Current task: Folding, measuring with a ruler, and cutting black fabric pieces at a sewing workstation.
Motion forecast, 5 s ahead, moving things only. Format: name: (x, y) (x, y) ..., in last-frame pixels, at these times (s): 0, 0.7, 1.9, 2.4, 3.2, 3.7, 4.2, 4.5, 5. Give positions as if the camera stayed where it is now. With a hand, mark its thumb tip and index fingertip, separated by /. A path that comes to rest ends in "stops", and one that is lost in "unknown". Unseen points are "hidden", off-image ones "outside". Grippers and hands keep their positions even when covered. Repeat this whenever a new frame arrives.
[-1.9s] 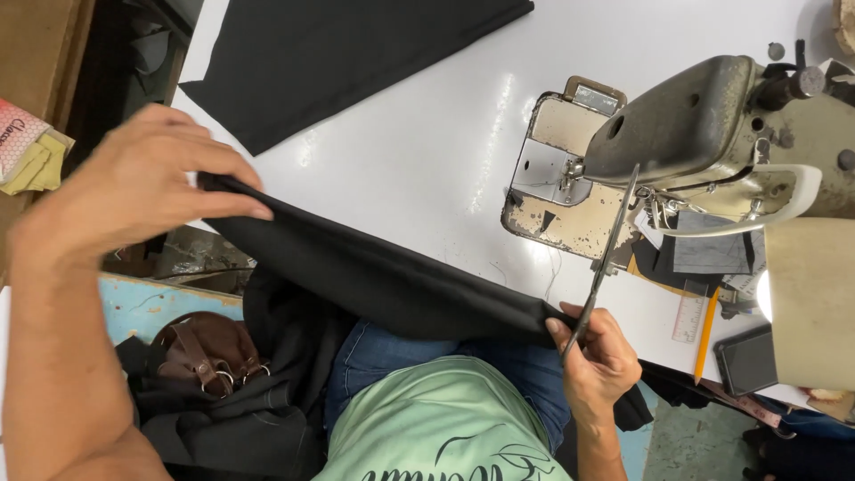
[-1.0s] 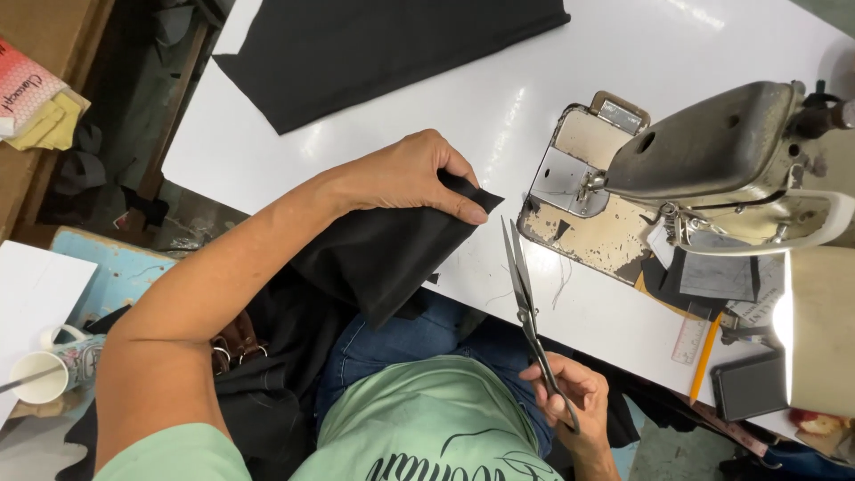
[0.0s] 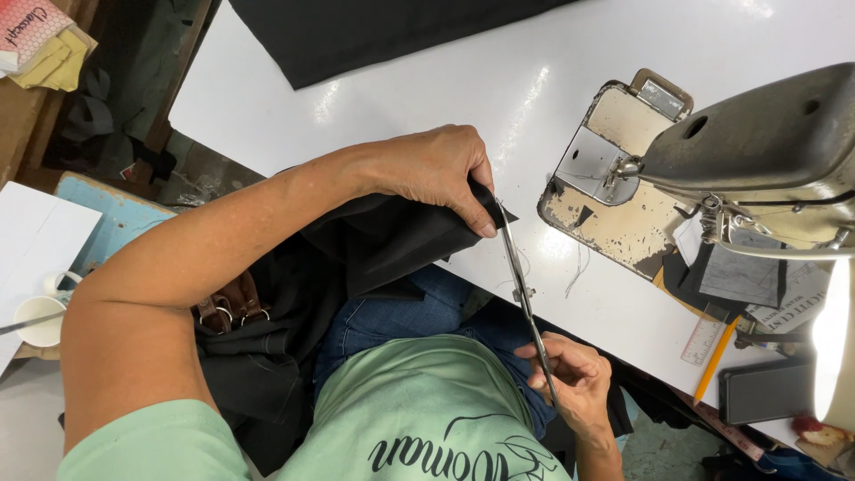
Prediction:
black fabric piece: (394, 240) (403, 242) hidden (364, 124) (408, 136) (471, 170) (465, 188) (474, 201) (487, 223)
metal scissors: (522, 294) (522, 301) (639, 295) (638, 305) (672, 263) stops
left hand: (493, 239)/(484, 226) (499, 253)/(493, 243) unknown
right hand: (529, 378)/(521, 354) (531, 387)/(519, 363) (598, 356)/(606, 352) (614, 338)/(624, 327) (489, 273)/(494, 232) (472, 295)/(494, 278) (527, 256)/(543, 257) (554, 256)/(563, 254) (568, 257)/(587, 257)

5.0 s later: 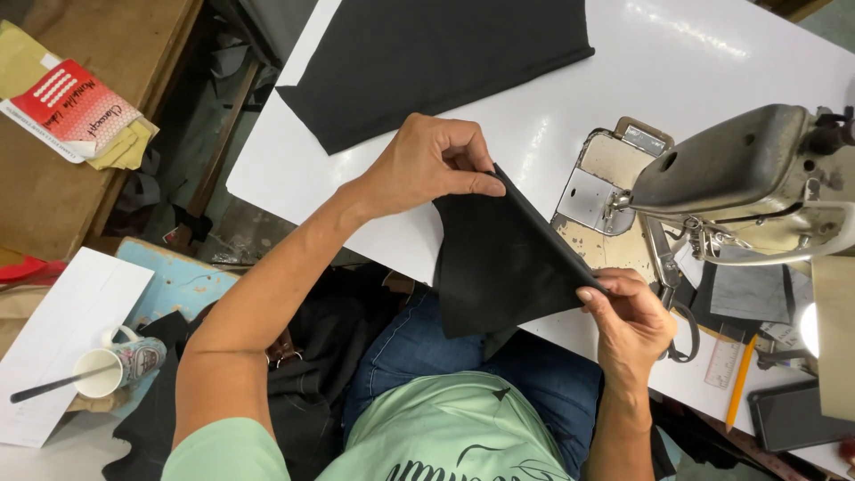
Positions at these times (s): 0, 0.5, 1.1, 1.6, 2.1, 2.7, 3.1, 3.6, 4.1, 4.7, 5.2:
black fabric piece: (501, 261) (484, 254) (457, 183) (469, 168) (477, 177) (477, 175) (479, 175) (477, 175) (471, 176) (471, 186) (463, 186)
left hand: (504, 193)/(492, 178) (485, 172)/(482, 146) (538, 223)/(568, 204) (523, 251)/(537, 216) (517, 242)/(523, 243) (519, 238)/(518, 247) (519, 238)/(516, 248) (520, 241)/(511, 251) (492, 290)/(482, 228) (435, 261)/(435, 247) (422, 263)/(419, 254)
right hand: (580, 289)/(597, 287) (552, 301)/(563, 304) (489, 304)/(484, 287) (553, 273)/(577, 241) (531, 289)/(545, 254) (532, 286)/(547, 252) (532, 284)/(547, 251) (529, 285)/(550, 251) (480, 305)/(515, 239) (483, 310)/(516, 245) (484, 316)/(515, 249)

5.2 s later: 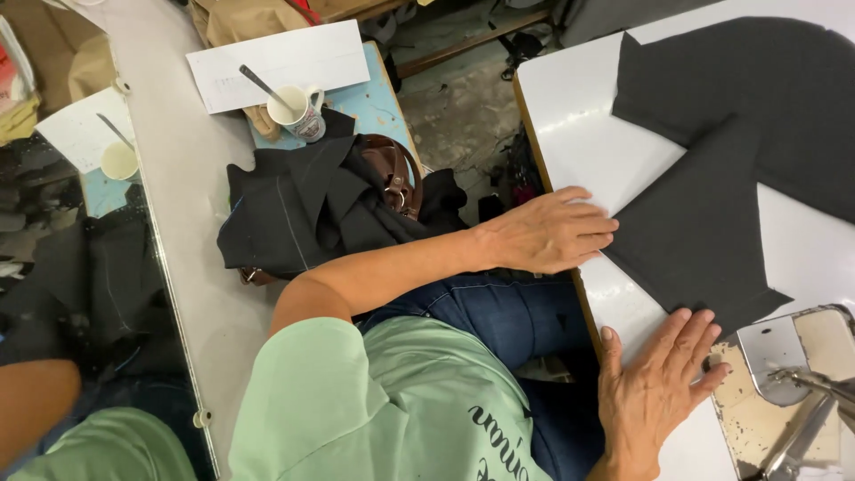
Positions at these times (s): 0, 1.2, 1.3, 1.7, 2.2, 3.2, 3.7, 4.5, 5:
black fabric piece: (701, 227) (729, 249) (724, 248) (729, 266) (738, 267) (744, 272) (739, 272) (753, 285) (762, 295)
left hand: (606, 248)/(607, 240) (671, 323)/(695, 321) (675, 335)/(697, 334) (687, 334)/(699, 338) (694, 337)/(702, 340) (696, 341)/(705, 345) (690, 339)/(701, 343) (701, 340)/(712, 349) (704, 357)/(710, 351)
right hand: (609, 332)/(689, 313) (638, 340)/(712, 324) (640, 341)/(711, 327) (760, 460)/(804, 467) outside outside outside outside outside

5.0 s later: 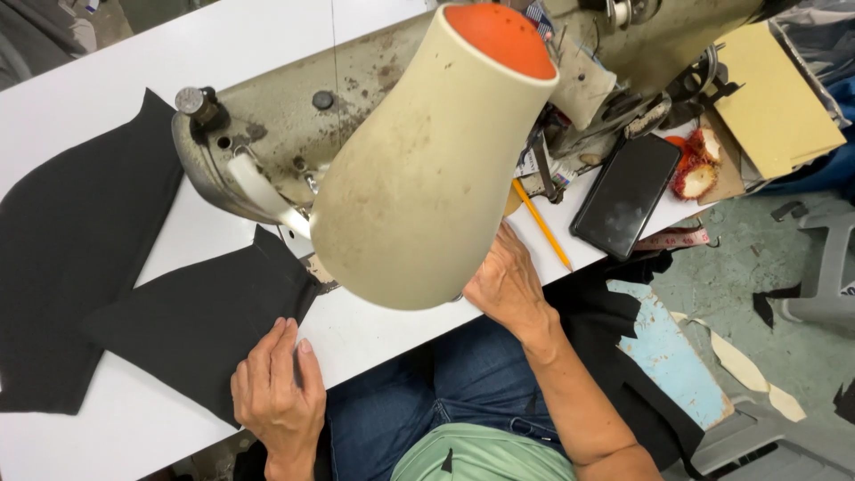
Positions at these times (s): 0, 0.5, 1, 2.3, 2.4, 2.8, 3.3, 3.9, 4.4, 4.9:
clear plastic ruler: (487, 281) (487, 281) (487, 281) (487, 281) (487, 281) (487, 281) (477, 289) (516, 297) (519, 402) outside
left hand: (293, 338)/(292, 325) (294, 334)/(289, 324) (288, 331)/(288, 323) (291, 337)/(291, 334) (287, 332)/(290, 335) (284, 333)/(288, 335) (283, 336)/(285, 337) (287, 338)/(283, 328) (450, 440)/(501, 377) outside/(339, 451)
right hand: (484, 255)/(490, 276) (475, 239)/(488, 260) (485, 233)/(501, 258) (641, 286)/(624, 294) (692, 287)/(673, 299) (667, 232)/(679, 244) (518, 284)/(521, 261) (546, 304)/(552, 298) outside unknown

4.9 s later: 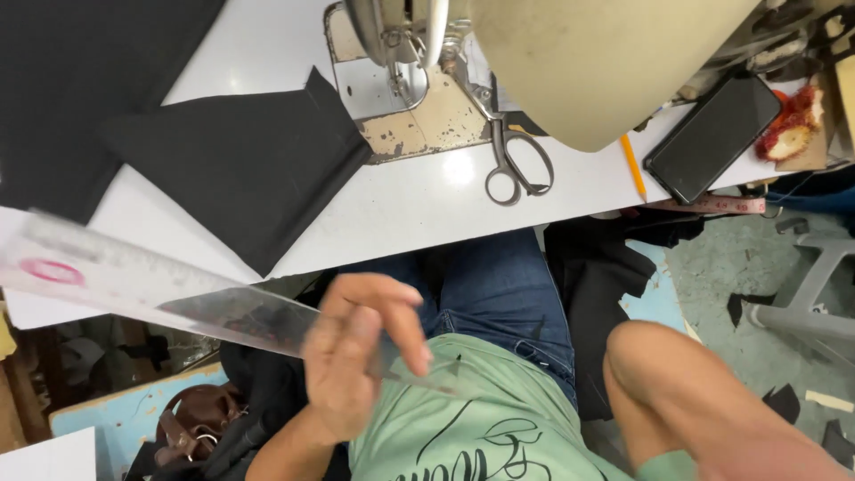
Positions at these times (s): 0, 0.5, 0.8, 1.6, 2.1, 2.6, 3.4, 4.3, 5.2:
clear plastic ruler: (220, 307) (289, 204) (294, 198) (300, 199) (291, 206) (252, 222) (236, 282) (234, 267) (230, 264)
gray and black fabric patches: hidden (519, 99) (508, 93) (501, 68) (499, 58) (531, 43) (539, 60) (476, 86) (476, 86)
left hand: (368, 312)/(409, 295) (274, 232)/(276, 210) (282, 233)/(283, 209) (289, 229)/(294, 212) (279, 239)/(284, 220) (242, 241)/(236, 239) (224, 271)/(243, 245) (219, 251)/(237, 240) (216, 253)/(231, 244)

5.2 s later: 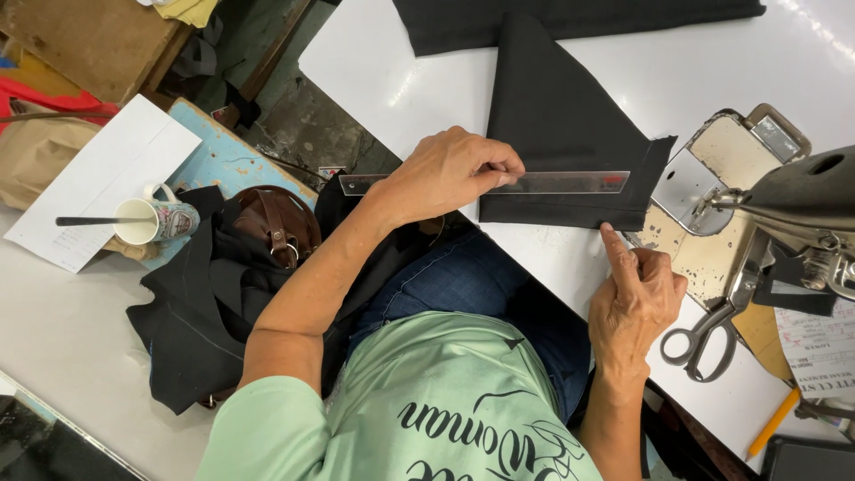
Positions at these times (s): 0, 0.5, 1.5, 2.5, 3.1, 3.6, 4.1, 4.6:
black fabric piece: (564, 134) (543, 127) (543, 133) (554, 123) stops
clear plastic ruler: (484, 183) (465, 181) (464, 201) (471, 198) (469, 200) (468, 205) (525, 198) (591, 218)
white tailor's chalk: hidden hidden hidden hidden (639, 232) (617, 220) (613, 222) (611, 224)
left hand: (502, 176)/(515, 181) (487, 175)/(503, 176) (484, 191)/(498, 192) (487, 192)/(507, 200) (486, 194)/(505, 197) (487, 203)/(497, 202) (517, 203)/(546, 188) (588, 224)/(616, 173)
right hand: (636, 258)/(608, 229) (614, 246)/(585, 223) (612, 247)/(585, 221) (624, 250)/(594, 223) (639, 240)/(686, 213) (619, 224)/(638, 200) (614, 228)/(631, 205) (612, 228)/(625, 207)

